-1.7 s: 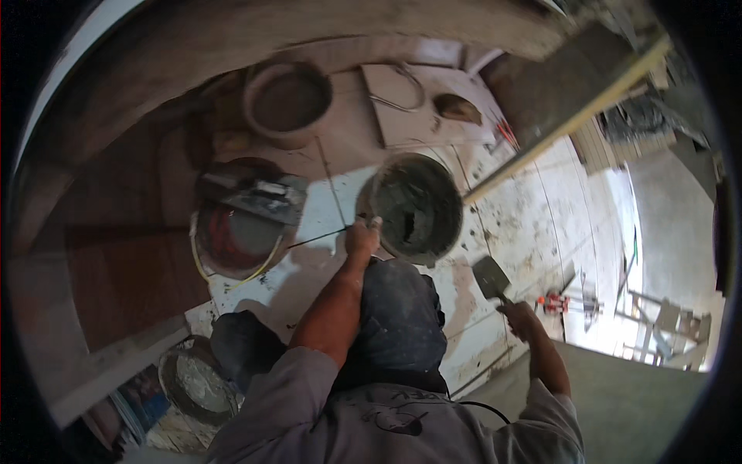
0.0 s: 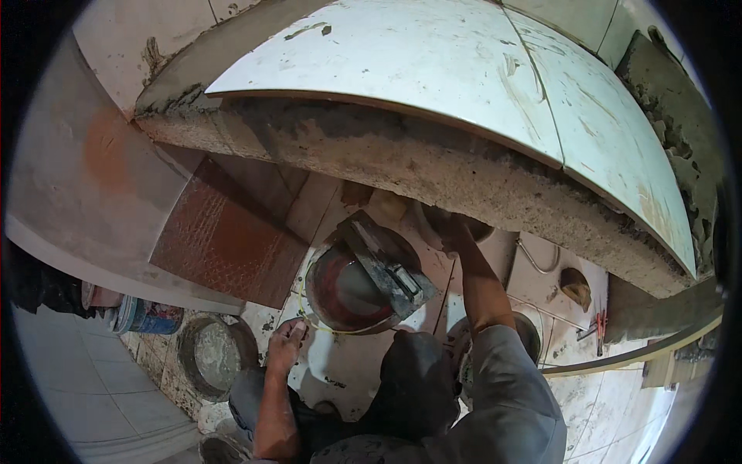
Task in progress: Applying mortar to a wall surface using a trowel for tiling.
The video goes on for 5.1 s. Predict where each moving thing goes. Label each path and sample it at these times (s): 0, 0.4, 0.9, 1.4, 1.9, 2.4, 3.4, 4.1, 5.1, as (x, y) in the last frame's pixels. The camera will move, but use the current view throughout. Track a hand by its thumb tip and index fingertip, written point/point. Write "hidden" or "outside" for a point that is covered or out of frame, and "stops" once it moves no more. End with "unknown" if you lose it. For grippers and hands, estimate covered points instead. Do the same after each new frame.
steel trowel with wooden handle: hidden (434, 226) (457, 245) (489, 296) (292, 299) (227, 29) (285, 2) (306, 1) (282, 9)
left hand: (300, 326)/(302, 325) (288, 324)/(291, 324) (292, 330)/(299, 332) (197, 347)/(220, 356) (124, 378)/(148, 384) (97, 263)/(116, 274) (124, 320)/(133, 330) (128, 298)/(138, 307) (121, 305)/(127, 314)
right hand: (439, 230)/(435, 213) (438, 224)/(436, 227) (458, 252)/(459, 249) (485, 318)/(482, 313) (370, 425)/(391, 402) (229, 51)/(269, 60) (289, 17)/(301, 27) (304, 21)/(313, 31) (291, 21)/(301, 29)

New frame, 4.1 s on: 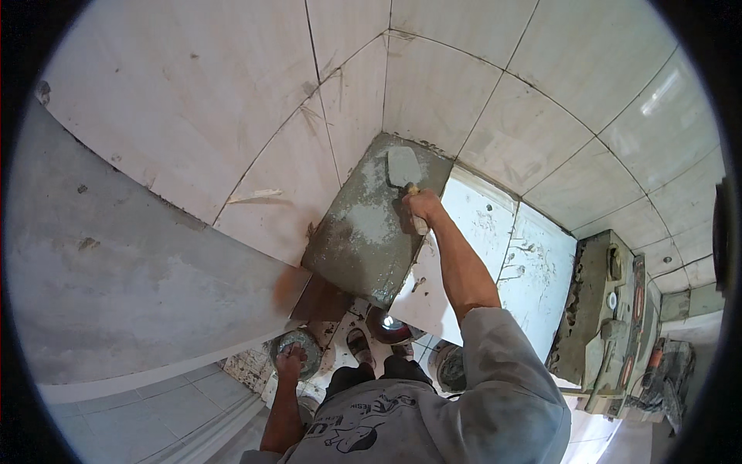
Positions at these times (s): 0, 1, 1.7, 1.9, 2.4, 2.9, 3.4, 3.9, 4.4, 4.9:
steel trowel with wooden handle: (406, 173) (389, 175) (389, 209) (387, 216) (390, 221) (365, 293) (444, 352) (476, 288) (452, 279) (458, 289)
left hand: (296, 344)/(300, 347) (291, 349)/(294, 352) (294, 339)/(298, 341) (294, 345)/(298, 347) (300, 334)/(303, 336) (322, 369)/(326, 370) (376, 401)/(379, 402) (363, 360)/(364, 358) (368, 347)/(364, 341) (364, 336)/(361, 332)
right hand: (405, 202)/(409, 208) (398, 202)/(401, 201) (391, 244)/(397, 245) (389, 245)/(392, 252) (387, 253)/(389, 261) (379, 337)/(386, 332) (453, 379)/(453, 378) (475, 307)/(476, 305) (447, 292)/(450, 291) (455, 296)/(456, 297)

